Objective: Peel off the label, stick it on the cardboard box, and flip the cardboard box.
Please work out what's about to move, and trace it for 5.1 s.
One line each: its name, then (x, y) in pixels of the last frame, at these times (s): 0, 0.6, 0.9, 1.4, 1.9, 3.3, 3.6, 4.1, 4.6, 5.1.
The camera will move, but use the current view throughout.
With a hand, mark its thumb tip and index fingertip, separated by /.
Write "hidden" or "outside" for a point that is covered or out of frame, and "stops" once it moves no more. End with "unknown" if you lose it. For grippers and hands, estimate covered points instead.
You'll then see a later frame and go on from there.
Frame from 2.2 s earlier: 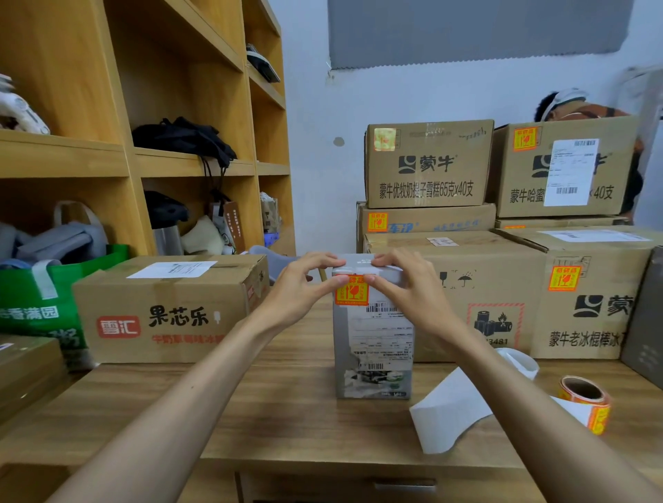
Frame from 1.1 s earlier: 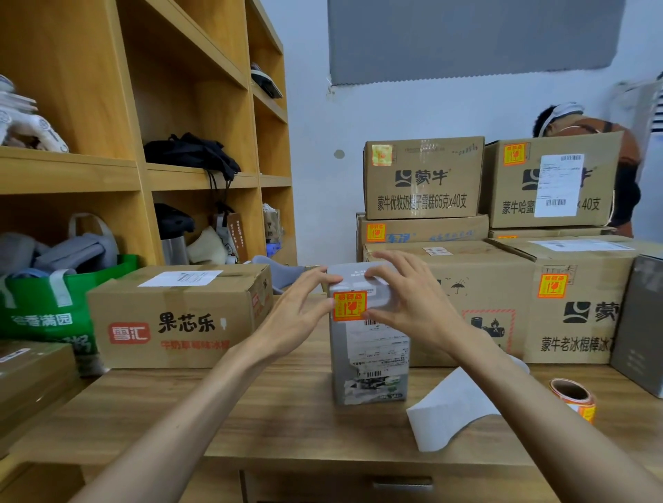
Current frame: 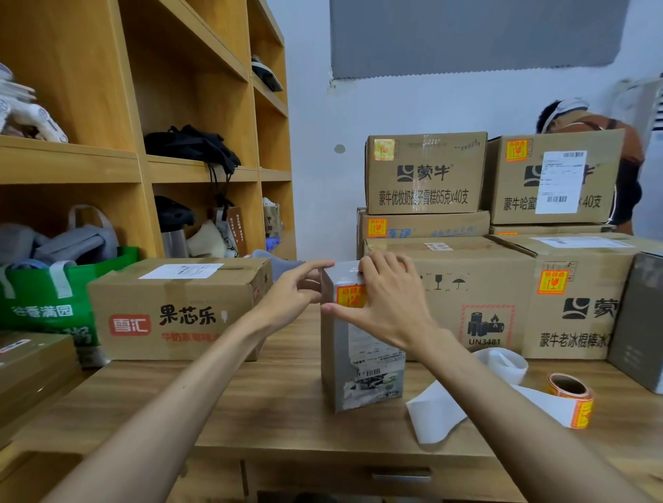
tall gray box: (362, 337) (345, 332) (342, 328) (341, 321) stops
orange fragile label: hidden hidden hidden hidden hidden (541, 409) (540, 412) (537, 413) (537, 410) (575, 422)
left hand: (319, 293)/(335, 263) (328, 308)/(326, 267) (325, 311)/(318, 272) (333, 292)/(327, 252) (503, 376)/(504, 351) (526, 397)/(528, 398) (520, 392)/(525, 397) (523, 398)/(536, 400) (522, 397)/(530, 397) (516, 391)/(523, 391)
right hand: (325, 300)/(364, 280) (360, 295)/(357, 270) (357, 294)/(349, 268) (371, 287)/(368, 255) (540, 369)/(545, 367) (554, 405)/(556, 392) (538, 410)/(556, 412) (531, 407)/(544, 412) (541, 410)/(549, 418) (595, 433)/(599, 435)

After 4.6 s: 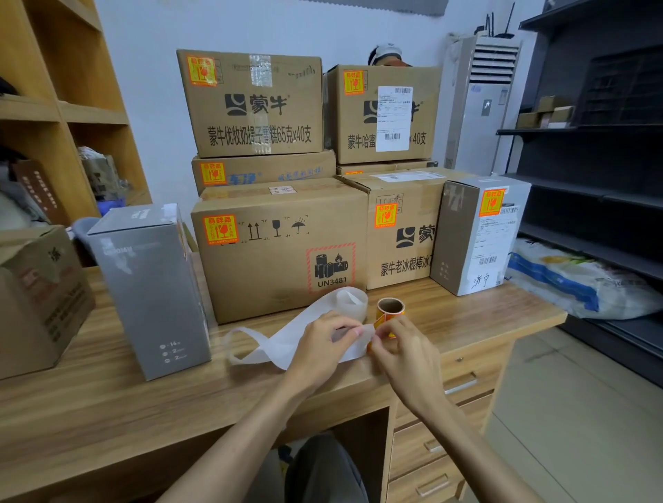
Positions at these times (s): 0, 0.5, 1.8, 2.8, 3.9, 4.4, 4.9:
orange fragile label: (370, 336) (397, 338) (244, 247) (121, 259) stops
left hand: (359, 328)/(366, 326) (354, 324)/(360, 322) (232, 244)/(239, 249) (96, 255)/(105, 260) (103, 254)/(101, 269) (106, 252)/(78, 259) (101, 233)/(107, 221)
right hand: (373, 336)/(378, 341) (411, 343)/(413, 345) (261, 269)/(267, 273) (141, 247)/(144, 253) (140, 246)/(151, 251) (146, 248)/(159, 241) (129, 235)/(141, 224)

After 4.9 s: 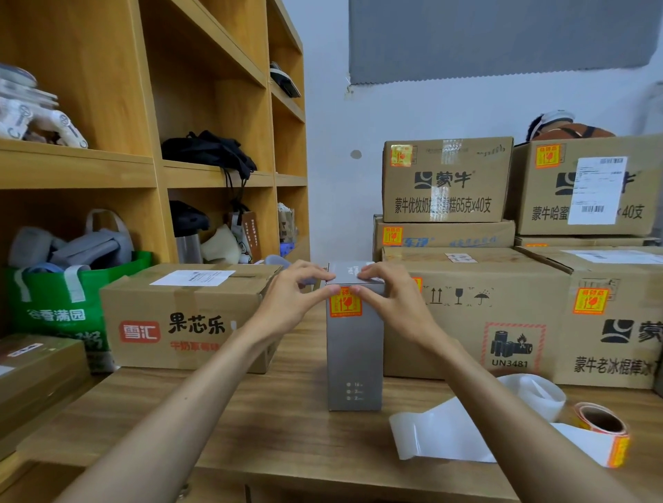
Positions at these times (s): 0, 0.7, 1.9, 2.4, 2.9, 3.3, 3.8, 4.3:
tall gray box: (354, 338) (355, 338) (337, 346) (466, 301) outside outside outside outside
orange fragile label: (345, 302) (344, 298) (300, 296) (412, 234) (598, 250) (625, 271) (615, 289) (615, 292)
left hand: (338, 284)/(336, 273) (349, 309)/(335, 278) (332, 326)/(297, 265) (457, 266)/(423, 204) outside/(626, 221) outside/(648, 236) outside/(637, 261) (650, 307)/(627, 256)
right hand: (352, 288)/(358, 279) (351, 309)/(357, 275) (340, 299)/(355, 271) (474, 250)/(488, 209) outside outside outside outside

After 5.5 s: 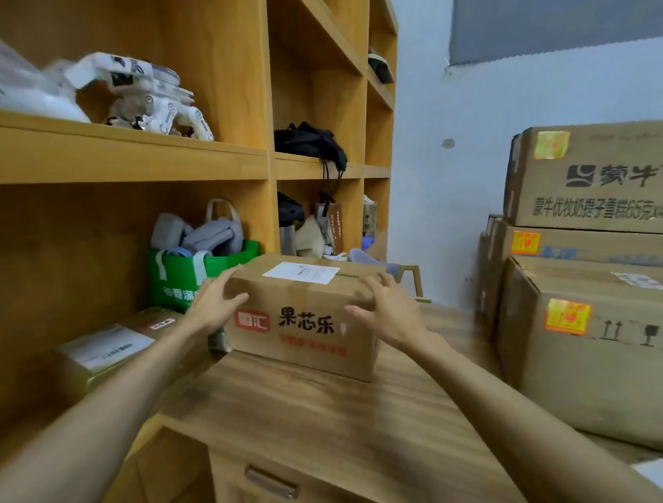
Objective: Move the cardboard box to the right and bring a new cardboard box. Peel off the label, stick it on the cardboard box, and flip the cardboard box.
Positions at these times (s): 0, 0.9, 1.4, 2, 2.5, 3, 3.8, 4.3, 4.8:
brown cardboard box with red logo: (304, 314) (404, 349) (425, 363) (421, 367) stops
left hand: (247, 296)/(240, 267) (316, 336)/(316, 300) (335, 338)/(330, 303) outside outside outside outside outside outside
right hand: (345, 304)/(359, 278) (497, 339)/(490, 314) (518, 354)/(510, 313) outside outside outside outside outside outside

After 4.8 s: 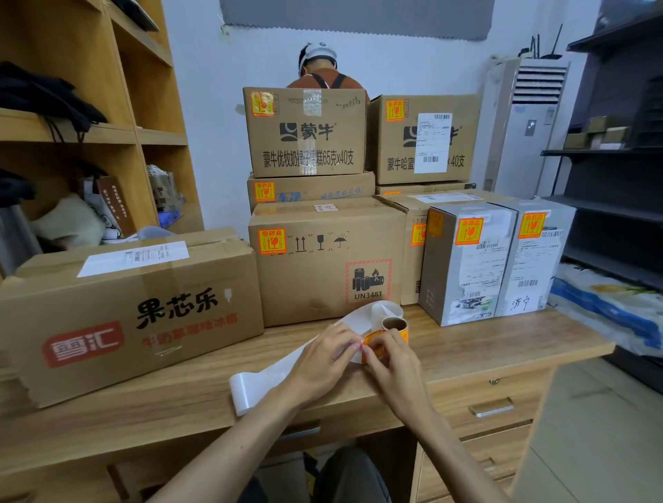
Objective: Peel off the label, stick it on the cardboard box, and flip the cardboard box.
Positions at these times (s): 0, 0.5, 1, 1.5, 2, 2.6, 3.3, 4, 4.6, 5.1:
orange fragile label: (373, 345) (373, 343) (376, 351) (406, 345) (359, 305) (298, 288) (54, 321) (25, 318) stops
left hand: (357, 341)/(364, 347) (358, 341)/(364, 345) (352, 337)/(355, 341) (350, 335)/(355, 328) (353, 296)/(355, 310) (284, 284)/(290, 291) (43, 318)/(40, 325) (4, 312)/(8, 314) (5, 312)/(1, 318) (9, 312)/(6, 277)
right hand: (362, 349)/(369, 351) (364, 348)/(368, 353) (385, 350)/(388, 354) (425, 347)/(427, 352) (367, 318)/(374, 321) (312, 294)/(317, 297) (72, 319)/(70, 324) (45, 313)/(47, 319) (50, 310)/(52, 316) (28, 309)/(65, 275)

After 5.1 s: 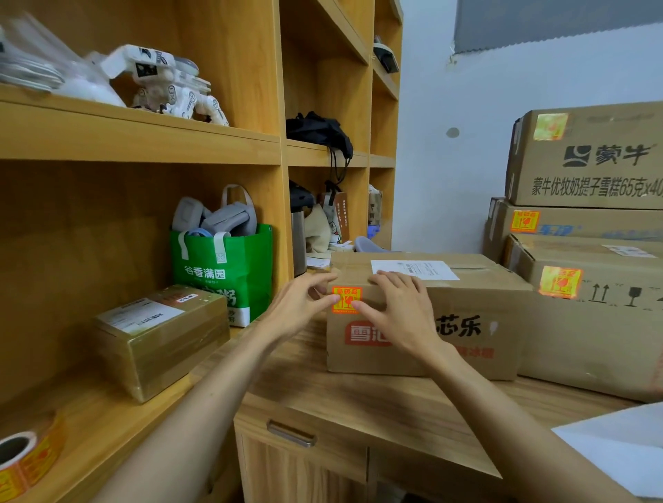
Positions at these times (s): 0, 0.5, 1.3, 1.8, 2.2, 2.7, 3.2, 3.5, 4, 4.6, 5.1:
brown cardboard box with red logo: (425, 316) (425, 316) (425, 315) (424, 319) (422, 332) (414, 333) (424, 335) (460, 323) (469, 320) stops
orange fragile label: (346, 300) (347, 303) (347, 302) (348, 308) (359, 327) (350, 324) hidden hidden hidden hidden hidden
left hand: (339, 296)/(337, 269) (345, 291)/(335, 289) (343, 316)/(336, 282) (342, 314)/(335, 290) (341, 308)/(340, 298) (306, 297)/(326, 271) (368, 316)/(378, 288) (422, 312)/(421, 283) (460, 311)/(463, 280) outside outside
right hand: (353, 298)/(369, 275) (358, 289)/(372, 287) (351, 312)/(373, 286) (358, 310)/(371, 290) (373, 323)/(377, 300) (325, 323)/(363, 300) (467, 331)/(461, 299) (517, 316)/(511, 294) (549, 321)/(543, 297) outside outside

